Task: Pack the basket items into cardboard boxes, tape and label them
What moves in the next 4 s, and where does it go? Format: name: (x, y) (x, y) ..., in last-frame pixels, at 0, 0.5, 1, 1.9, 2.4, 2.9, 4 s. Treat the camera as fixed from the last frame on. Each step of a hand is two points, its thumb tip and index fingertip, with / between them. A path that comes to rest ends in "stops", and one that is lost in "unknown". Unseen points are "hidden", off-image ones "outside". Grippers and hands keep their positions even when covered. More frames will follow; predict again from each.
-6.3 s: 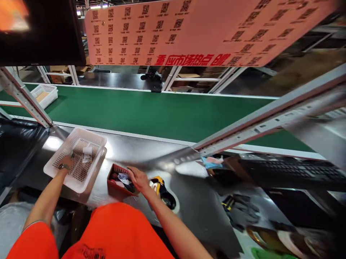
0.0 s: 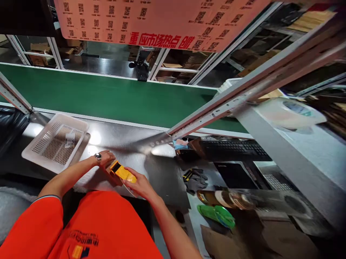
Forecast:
small cardboard box: (112, 170) (117, 172) (116, 162) (114, 154) (118, 150) stops
yellow tape dispenser: (124, 176) (137, 182) (152, 173) stops
white shipping label: (70, 139) (70, 139) (70, 139) (94, 144) (109, 147) (117, 158) (114, 151)
left hand: (109, 171)/(114, 163) (109, 170)/(115, 161) (113, 162)/(107, 168) unknown
right hand: (125, 180)/(123, 168) (134, 185)/(131, 177) (145, 174)/(151, 168) (113, 162)/(119, 151) (104, 153)/(106, 150) unknown

